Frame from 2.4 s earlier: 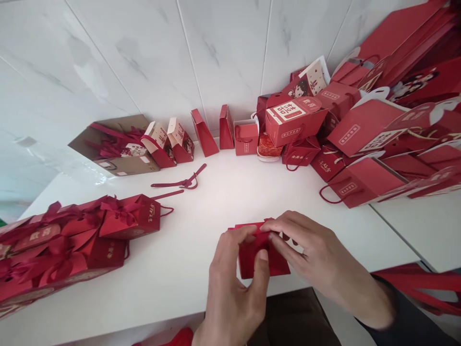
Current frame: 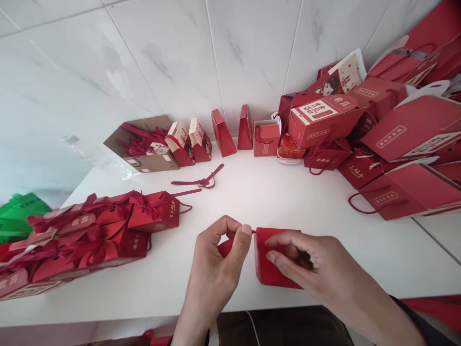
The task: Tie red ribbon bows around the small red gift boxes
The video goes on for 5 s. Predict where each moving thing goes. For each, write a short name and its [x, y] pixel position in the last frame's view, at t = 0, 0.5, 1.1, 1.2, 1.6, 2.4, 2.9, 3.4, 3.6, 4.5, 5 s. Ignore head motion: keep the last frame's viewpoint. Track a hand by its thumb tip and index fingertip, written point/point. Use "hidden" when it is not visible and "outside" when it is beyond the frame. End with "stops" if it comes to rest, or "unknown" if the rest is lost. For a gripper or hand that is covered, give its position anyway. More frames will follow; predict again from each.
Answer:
small red gift box with petal-fold top: [275, 258] [276, 257] [288, 263] [287, 261] [286, 259] [290, 259] [291, 271] [289, 271] [289, 272] [279, 266] [273, 266]
red satin ribbon: [243, 236] [253, 240] [275, 248] [277, 247] [284, 252] [278, 246] [280, 250] [276, 247] [274, 249] [274, 252] [271, 258]
left hand: [248, 222]/[244, 247] [247, 225]/[240, 251] [274, 254]/[282, 239] [265, 248]/[275, 239] [260, 236]/[268, 235] [287, 247]/[298, 240] [283, 243]/[300, 254] [284, 246]/[283, 274] [279, 241]/[292, 254] [267, 252]/[274, 242] [260, 258]/[269, 256]
right hand: [271, 251]/[267, 255] [268, 253]/[272, 271] [281, 244]/[279, 254] [289, 243]/[280, 243] [308, 240]/[300, 245] [297, 256]/[287, 262] [298, 259]/[287, 266] [290, 245]/[273, 242] [286, 239]/[281, 245] [280, 251]/[284, 256] [278, 250]/[271, 257]

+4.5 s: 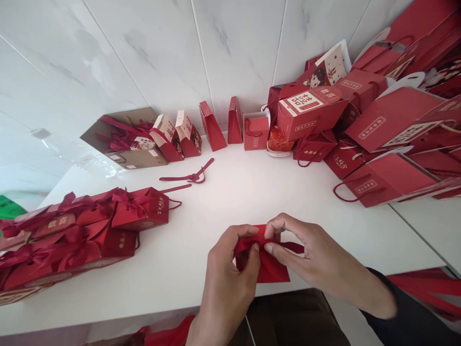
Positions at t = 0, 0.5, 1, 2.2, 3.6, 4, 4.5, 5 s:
left hand: [255, 243]/[261, 234] [248, 250]/[256, 248] [251, 253]/[251, 244] [240, 254]/[242, 241] [234, 264]/[239, 274] [242, 264]/[251, 253] [245, 258]/[256, 250] [244, 256]/[252, 253]
right hand: [267, 242]/[270, 247] [264, 241]/[258, 248] [266, 236]/[264, 245] [268, 234]/[268, 243] [276, 230]/[277, 237] [284, 228]/[272, 221] [269, 237]/[267, 245] [272, 248]/[278, 247]

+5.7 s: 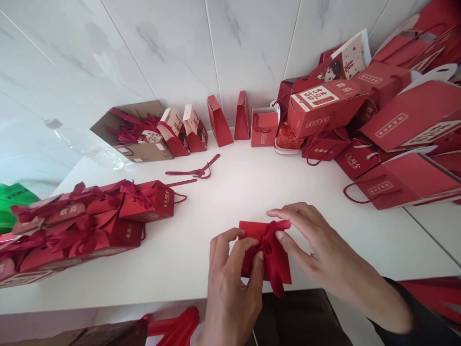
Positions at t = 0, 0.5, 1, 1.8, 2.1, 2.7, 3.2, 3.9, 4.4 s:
red satin ribbon: [267, 242] [266, 244] [267, 243] [268, 245] [268, 241] [265, 241] [260, 251] stops
left hand: [249, 252]/[259, 245] [246, 255]/[256, 255] [247, 251]/[257, 256] [245, 257]/[253, 257] [257, 252]/[261, 248] [254, 250]/[260, 246] [238, 262]/[241, 254] [235, 264]/[241, 275] [237, 268]/[240, 277]
right hand: [281, 229]/[268, 219] [282, 232]/[273, 227] [280, 231]/[273, 228] [284, 230]/[278, 230] [283, 232]/[275, 226] [282, 230]/[276, 232] [283, 233]/[278, 234] [283, 225]/[281, 232] [283, 230]/[278, 230]

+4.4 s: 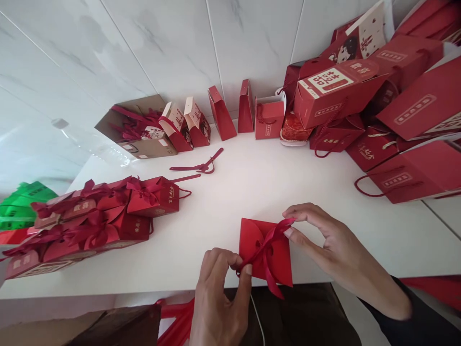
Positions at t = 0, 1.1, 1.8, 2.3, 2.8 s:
small red gift box with petal-fold top: [266, 253] [262, 241] stops
red satin ribbon: [266, 248] hidden hidden [263, 225] [263, 225]
left hand: [241, 263]/[244, 272] [192, 257]/[193, 240] [192, 261]/[197, 241] [204, 247]/[198, 237] [204, 246]/[197, 238]

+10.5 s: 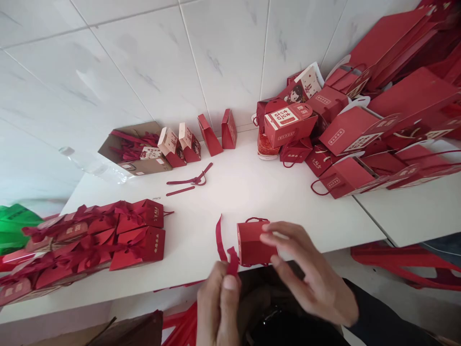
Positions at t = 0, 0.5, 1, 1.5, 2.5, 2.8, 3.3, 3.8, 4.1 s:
red satin ribbon: hidden [281, 282] [357, 262] [272, 229] [279, 236] [278, 234] [275, 232] [266, 234] [255, 240]
right hand: [276, 255]/[259, 236] [324, 259]/[307, 272] [421, 193]/[391, 218] [274, 233]/[277, 242] [273, 234]/[280, 247] [269, 234]/[276, 246] [264, 229]/[266, 238] [254, 232]/[254, 238] [248, 238]/[250, 245]

